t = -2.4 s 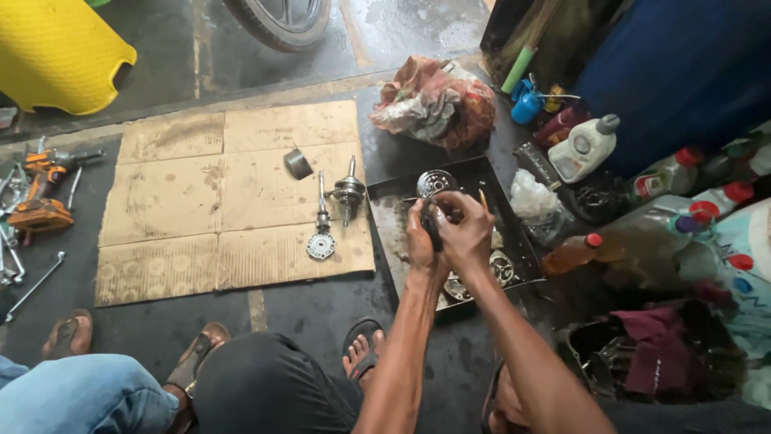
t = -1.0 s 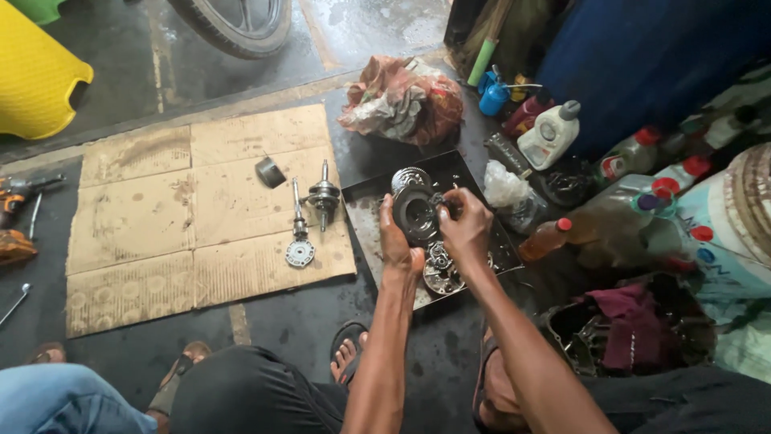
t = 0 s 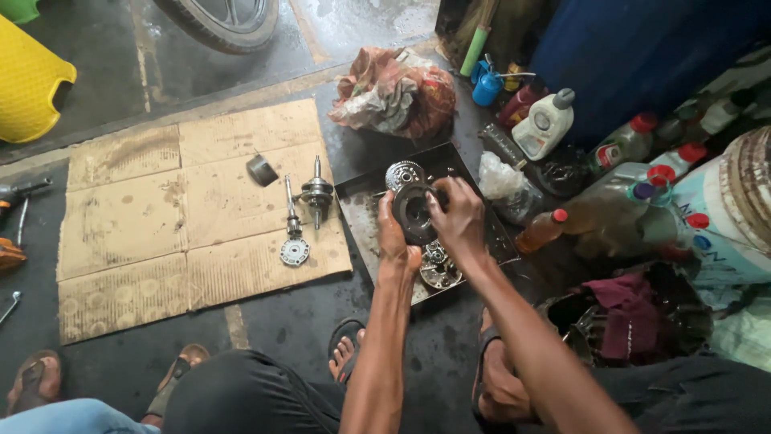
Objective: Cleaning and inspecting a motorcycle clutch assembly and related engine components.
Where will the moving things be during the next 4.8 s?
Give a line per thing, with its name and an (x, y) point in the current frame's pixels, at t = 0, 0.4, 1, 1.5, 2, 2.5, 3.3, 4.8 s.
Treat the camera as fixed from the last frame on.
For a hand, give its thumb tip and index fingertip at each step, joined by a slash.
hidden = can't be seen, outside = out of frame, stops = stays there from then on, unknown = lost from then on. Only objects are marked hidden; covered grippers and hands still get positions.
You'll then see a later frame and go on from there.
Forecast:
small dark scouring pad: (438, 197) (410, 205) (421, 194) (420, 187) (413, 227) (417, 225) (408, 231) (461, 220)
left hand: (388, 191)/(408, 187) (387, 189)/(408, 186) (386, 188)/(405, 181) (387, 187)/(406, 181) (381, 187)/(404, 186) (381, 190)/(399, 186) (384, 193)/(404, 189) (400, 220)/(410, 205)
right hand: (429, 193)/(435, 185) (410, 206)/(405, 194) (421, 189)/(423, 180) (419, 188)/(416, 177) (419, 233)/(411, 225) (429, 235)/(417, 222) (419, 235)/(409, 222) (507, 274)/(521, 266)

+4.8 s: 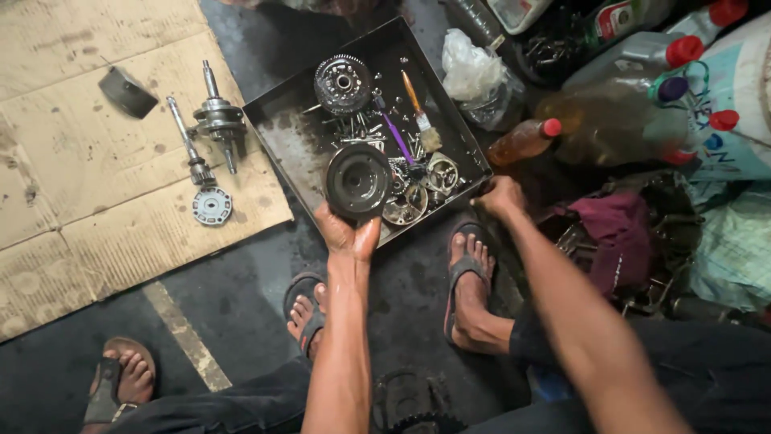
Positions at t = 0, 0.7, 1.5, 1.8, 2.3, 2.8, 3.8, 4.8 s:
dark round clutch drum: (358, 181) (358, 169) (382, 205) (384, 201) (396, 200) (401, 197) (389, 189) (371, 194)
small thin metal blade: (477, 199) (478, 154) (416, 186) (414, 183) (421, 176) (429, 186) (412, 194) (388, 226)
left hand: (334, 186)/(344, 161) (333, 174)/(344, 136) (349, 183)/(374, 157) (352, 182)/(373, 153) (369, 202)/(385, 151) (374, 199)/(408, 169) (354, 191)/(382, 167) (340, 179)/(356, 158)
right hand: (474, 203)/(488, 191) (460, 164)/(464, 179) (419, 190)/(430, 187) (421, 194)/(424, 178) (431, 184)/(433, 167) (428, 184)/(434, 169) (420, 201)/(424, 196) (406, 233)/(404, 229)

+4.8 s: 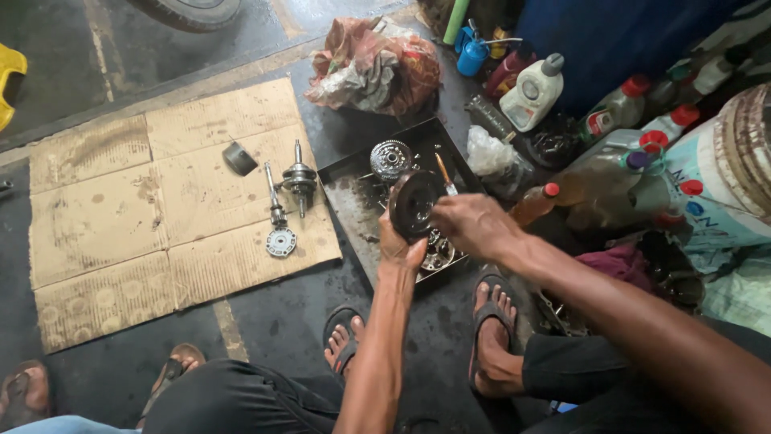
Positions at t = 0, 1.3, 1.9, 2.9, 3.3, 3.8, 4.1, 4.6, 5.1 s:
dark round clutch drum: (417, 204) (427, 211) (434, 216) (437, 210) (439, 207) (415, 209) (413, 211) (394, 211) (388, 215)
thin black O-ring: hidden hidden hidden (426, 228) (438, 254) hidden hidden hidden hidden
small thin metal blade: (429, 218) (438, 215) (445, 189) hidden hidden hidden hidden hidden hidden
left hand: (396, 191)/(409, 177) (406, 189)/(415, 189) (414, 191)/(422, 191) (418, 199)/(421, 199) (415, 192)/(428, 198) (404, 205)/(411, 192) (395, 206)/(403, 194) (379, 202)/(388, 191) (372, 197)/(386, 191)
right hand: (442, 225)/(440, 222) (436, 217)/(433, 210) (446, 191)/(439, 195) (455, 202)/(452, 201) (455, 228)/(453, 231) (493, 202)/(492, 198) (502, 240)/(499, 233) (471, 223)/(474, 212) (446, 208)/(448, 203)

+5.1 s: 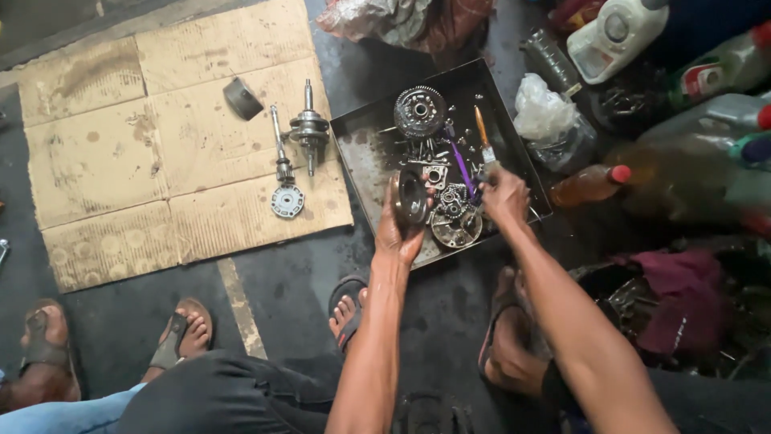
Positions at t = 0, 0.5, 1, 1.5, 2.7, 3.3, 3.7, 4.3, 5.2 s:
purple toothbrush: (460, 160) (460, 160) (460, 160) hidden (451, 195) (427, 228) (427, 221) (432, 231) (438, 234)
left hand: (391, 180)/(409, 171) (395, 181)/(410, 181) (380, 181)/(404, 184) (378, 196)/(407, 197) (378, 193)/(411, 184) (377, 195)/(416, 185) (380, 195)/(429, 201) (383, 198)/(432, 197) (391, 201)/(448, 209)
right hand: (481, 187)/(483, 180) (463, 154)/(463, 153) (444, 177)/(446, 171) (416, 156)/(418, 149) (466, 219)/(467, 197) (441, 283)/(436, 243) (447, 271)/(437, 234) (450, 290)/(442, 249) (445, 301)/(448, 255)

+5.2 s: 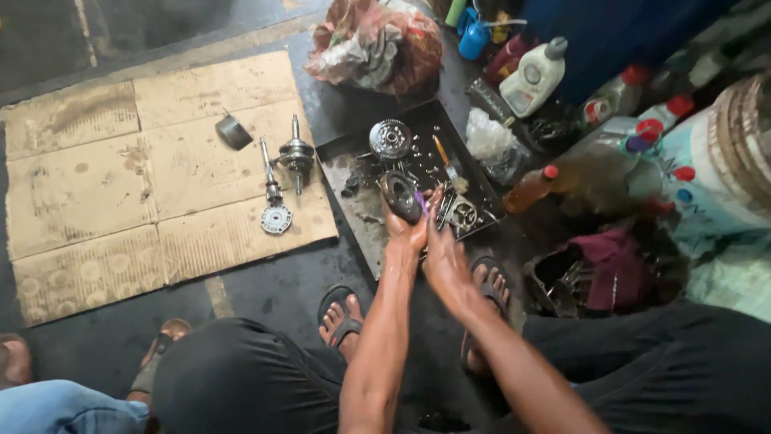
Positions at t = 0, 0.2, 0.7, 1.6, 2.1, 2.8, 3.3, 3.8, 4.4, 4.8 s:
dark round clutch drum: (401, 197) (395, 203) (388, 203) (377, 199) (400, 198) (397, 206) (401, 204) stops
purple toothbrush: (422, 204) (419, 225) (425, 169) (420, 180) (420, 200) (406, 226) (411, 221) (418, 215) (418, 225) (417, 209)
left hand: (379, 190)/(426, 195) (376, 194)/(423, 196) (364, 194)/(404, 190) (365, 195)/(395, 191) (371, 193)/(402, 180) (377, 197)/(414, 192) (381, 191)/(410, 183) (383, 193)/(419, 197) (377, 191)/(409, 186) (379, 196)/(414, 191)
right hand: (434, 261)/(432, 221) (434, 268)/(431, 225) (445, 208)/(436, 174) (436, 213)/(429, 192) (421, 248)/(426, 219) (435, 268)/(419, 233) (438, 269)/(423, 226) (440, 257)/(422, 221) (439, 271)/(426, 226) (438, 265)/(425, 218)

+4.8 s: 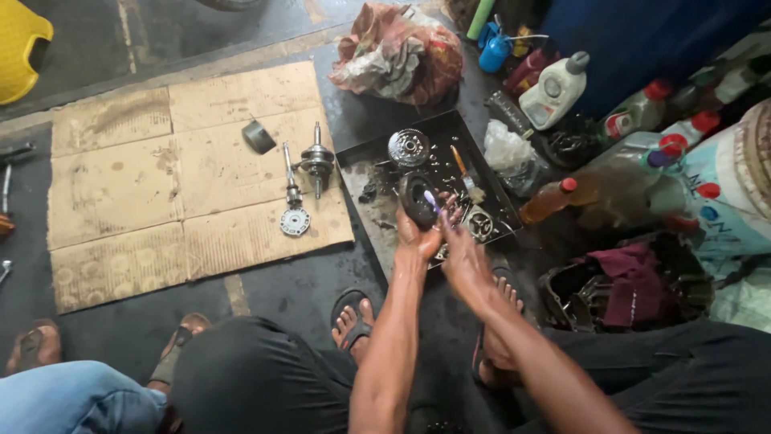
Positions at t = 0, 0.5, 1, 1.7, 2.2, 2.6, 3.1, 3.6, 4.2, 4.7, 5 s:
dark round clutch drum: (418, 200) (410, 216) (417, 199) (411, 238) (405, 237) (402, 236) (385, 218) (383, 217) (390, 212) (387, 204) (397, 199)
purple toothbrush: (435, 206) (430, 205) (454, 227) hidden hidden hidden (427, 246) stops
small dark scouring pad: (369, 192) (369, 192) (369, 192) (369, 192) (369, 181) (425, 153) (415, 159) (422, 151) (430, 141) (426, 137) (406, 155)
left hand: (399, 195)/(433, 193) (397, 195)/(407, 194) (415, 206)/(402, 190) outside outside (123, 284)/(130, 272) (370, 219)/(372, 209) (364, 215)/(371, 206) (374, 212)/(379, 204) (372, 205)/(381, 199) (371, 192)/(391, 186)
right hand: (452, 264)/(442, 218) (449, 245)/(439, 211) (455, 236)/(457, 229) (416, 188)/(414, 177) (378, 197)/(375, 185) (423, 170)/(430, 165) (426, 159)/(426, 151) (425, 177)/(424, 168) (441, 147)/(438, 141) (430, 153)/(429, 143) (413, 169)/(409, 164)

